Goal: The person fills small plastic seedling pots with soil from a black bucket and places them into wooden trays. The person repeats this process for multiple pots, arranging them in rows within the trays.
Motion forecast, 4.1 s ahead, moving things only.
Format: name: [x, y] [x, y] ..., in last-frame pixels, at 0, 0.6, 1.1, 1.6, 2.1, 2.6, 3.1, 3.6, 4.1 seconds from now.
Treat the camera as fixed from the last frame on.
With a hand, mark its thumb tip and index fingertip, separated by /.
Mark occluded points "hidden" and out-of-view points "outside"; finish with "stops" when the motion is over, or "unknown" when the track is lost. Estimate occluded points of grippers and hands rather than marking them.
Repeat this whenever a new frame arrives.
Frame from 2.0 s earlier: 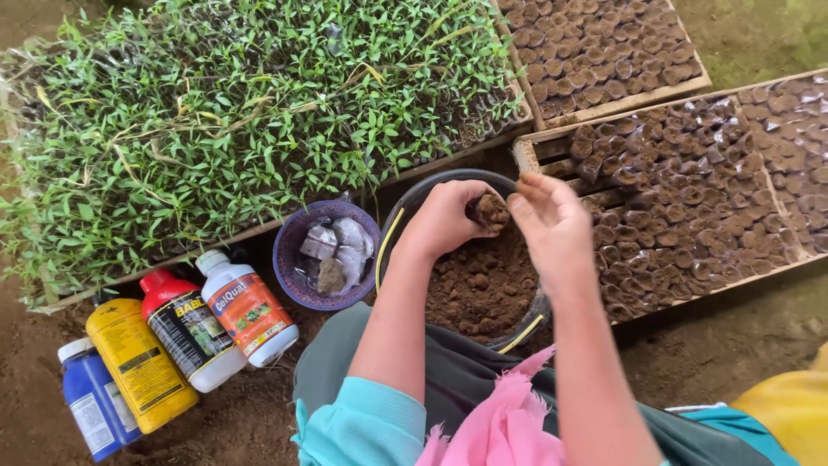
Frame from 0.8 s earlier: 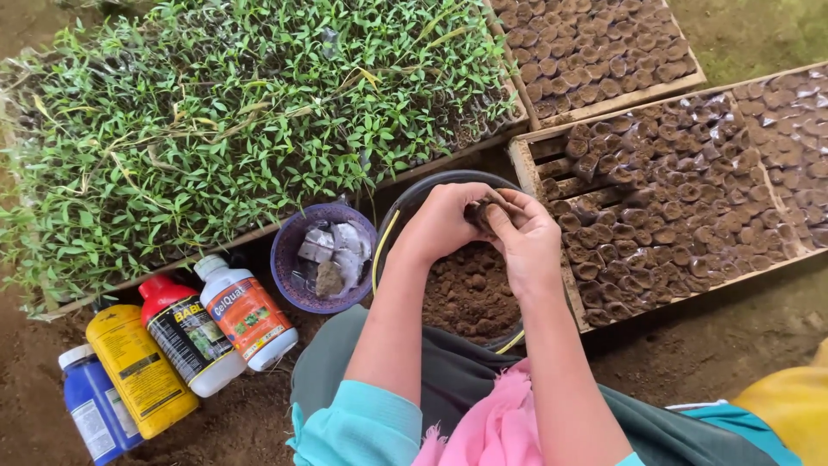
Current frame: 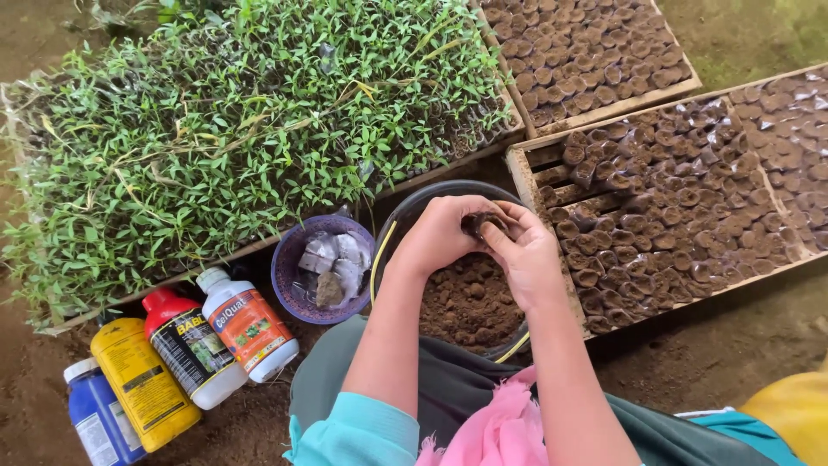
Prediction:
small plastic seedling pot: [481, 227] [486, 230] [487, 233] [488, 232] [492, 231] [507, 246] [591, 205] [578, 202] hidden
left hand: [500, 244]/[505, 214] [498, 248]/[504, 218] [504, 258]/[511, 220] [510, 252]/[515, 218] [507, 251]/[520, 209] [492, 256]/[526, 188] [502, 261]/[517, 219] [499, 256]/[509, 225] [451, 254]/[445, 221]
right hand: [483, 224]/[495, 204] [502, 217]/[496, 209] [494, 227]/[501, 210] [502, 224]/[509, 212] [502, 229]/[508, 219] [502, 244]/[503, 231] [591, 200]/[587, 203] [575, 193]/[572, 198] [555, 220]/[561, 214]

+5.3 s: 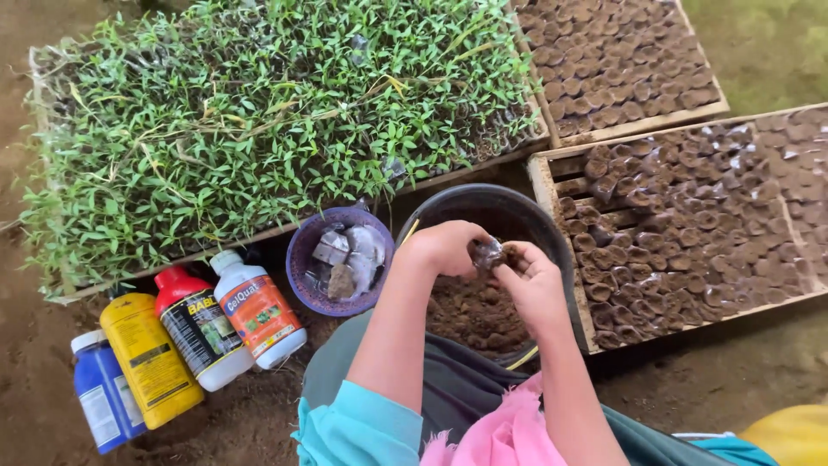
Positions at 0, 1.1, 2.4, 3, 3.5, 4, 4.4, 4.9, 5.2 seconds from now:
small plastic seedling pot: [486, 254] [504, 228] [502, 214] [511, 220] [508, 223] [514, 218] stops
left hand: [473, 278]/[490, 241] [516, 246]/[524, 198] [507, 229]/[509, 210] [515, 239]/[520, 203] [507, 232]/[518, 195] [512, 234]/[527, 214] [511, 235]/[527, 212] [512, 241]/[526, 221] [510, 240]/[522, 207]
right hand: [495, 267]/[499, 249] [504, 247]/[507, 243] [487, 239]/[490, 243] [500, 272]/[489, 263] [471, 257]/[473, 239] [450, 292]/[457, 283] [451, 268]/[450, 248] [499, 293]/[488, 278] [450, 301]/[448, 284]

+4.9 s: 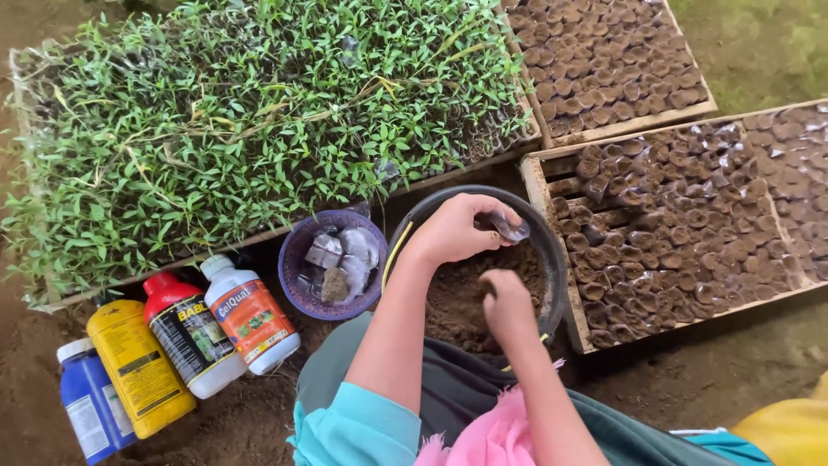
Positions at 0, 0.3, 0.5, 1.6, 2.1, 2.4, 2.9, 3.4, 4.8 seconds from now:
small plastic seedling pot: [506, 227] [508, 224] [497, 222] [500, 234] [501, 224] [498, 216] [498, 221] [487, 226] [497, 223]
left hand: [505, 244]/[518, 223] [502, 242]/[514, 209] [493, 236]/[505, 200] [496, 246]/[505, 220] [512, 243]/[518, 219] [513, 237]/[513, 215] [514, 242]/[514, 219] [490, 242]/[495, 220] [502, 238]/[495, 231]
right hand: [492, 295]/[482, 280] [444, 303]/[442, 286] [461, 294]/[458, 290] [523, 231]/[508, 213] [540, 231]/[531, 208] [494, 293]/[484, 284] [478, 309]/[472, 301] [525, 246]/[526, 214] [530, 272]/[530, 254]

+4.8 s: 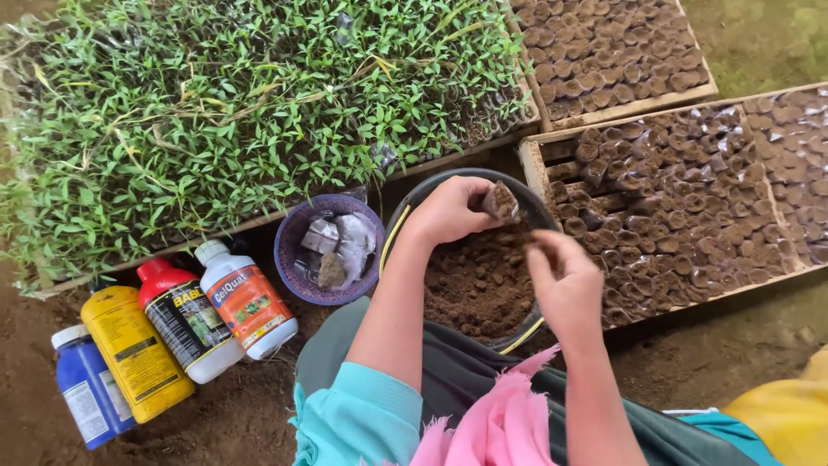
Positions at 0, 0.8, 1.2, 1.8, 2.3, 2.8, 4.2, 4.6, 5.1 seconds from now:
small plastic seedling pot: [499, 203] [488, 197] [487, 192] [489, 194] [496, 201] [498, 203] [504, 198] [511, 202] [501, 187]
left hand: [504, 218]/[497, 212] [491, 210]/[485, 204] [493, 207]/[485, 197] [494, 211]/[487, 198] [495, 214]/[493, 208] [502, 220]/[501, 204] [518, 223]/[518, 194] [528, 229]/[530, 197] [514, 205]/[512, 176]
right hand: [532, 253]/[533, 235] [536, 201]/[538, 189] [501, 226]/[494, 216] [476, 267]/[469, 270] [527, 208]/[522, 191] [522, 198]/[521, 171] [507, 194]/[513, 179] [519, 196]/[528, 179] [499, 237]/[506, 239]

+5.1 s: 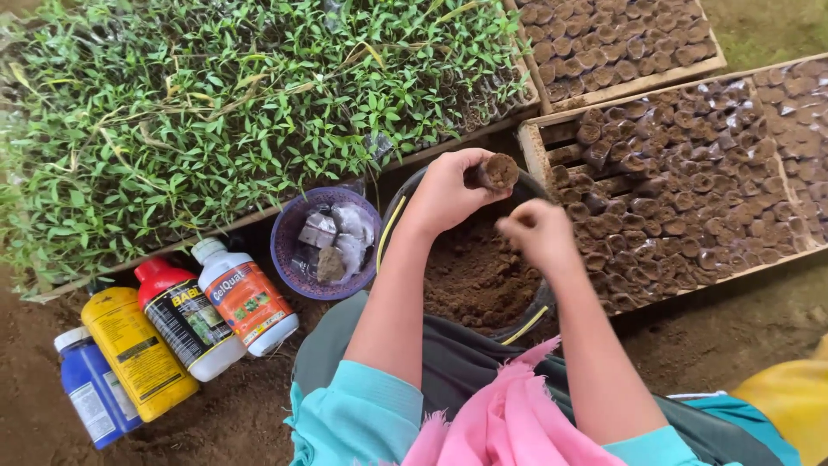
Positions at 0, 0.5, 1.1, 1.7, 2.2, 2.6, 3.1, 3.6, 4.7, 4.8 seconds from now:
small plastic seedling pot: [494, 173] [504, 188] [493, 199] [503, 202] [515, 209] [517, 212] [513, 210] [510, 201] [609, 238] [637, 226]
left hand: [508, 192]/[505, 162] [518, 210]/[519, 176] [501, 222]/[505, 197] [516, 227]/[526, 197] [537, 244]/[548, 202] [537, 248]/[551, 203] [526, 241]/[542, 200] [522, 222]/[535, 167] [505, 242]/[523, 200] [498, 246]/[511, 208]
right hand: [495, 225]/[503, 227] [462, 287]/[453, 282] [523, 196]/[508, 173] [497, 199]/[501, 182] [520, 199]/[524, 182] [524, 199]/[517, 187] [512, 211]/[515, 189] [532, 208]/[536, 183] [615, 243]/[617, 231] [645, 236]/[646, 227]

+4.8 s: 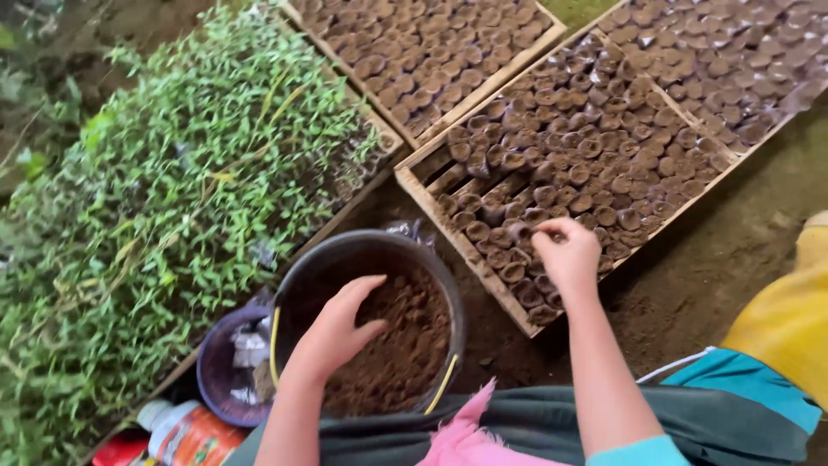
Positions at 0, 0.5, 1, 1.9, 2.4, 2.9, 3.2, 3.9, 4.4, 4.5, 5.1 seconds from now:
small plastic seedling pot: [525, 234] [529, 197] [534, 201] hidden hidden hidden hidden hidden hidden hidden hidden
small clear plastic seedling bag: hidden hidden hidden hidden hidden hidden hidden hidden [251, 350] [244, 355] [142, 437]
left hand: [382, 322]/[384, 277] [384, 319]/[383, 283] [384, 318]/[382, 283] [330, 316]/[317, 283] [196, 374]/[175, 344] [234, 369]/[239, 350] [273, 359]/[284, 343] [288, 349]/[293, 343] [259, 358]/[249, 353] [251, 363]/[243, 358] [129, 439]/[104, 407]
right hand: [536, 242]/[534, 232] [527, 191]/[525, 190] [536, 197]/[536, 198] [389, 339]/[376, 343] [396, 364]/[387, 358] [415, 353]/[404, 348] [413, 358]/[400, 356] [413, 353]/[401, 354] [414, 353]/[401, 353] stops

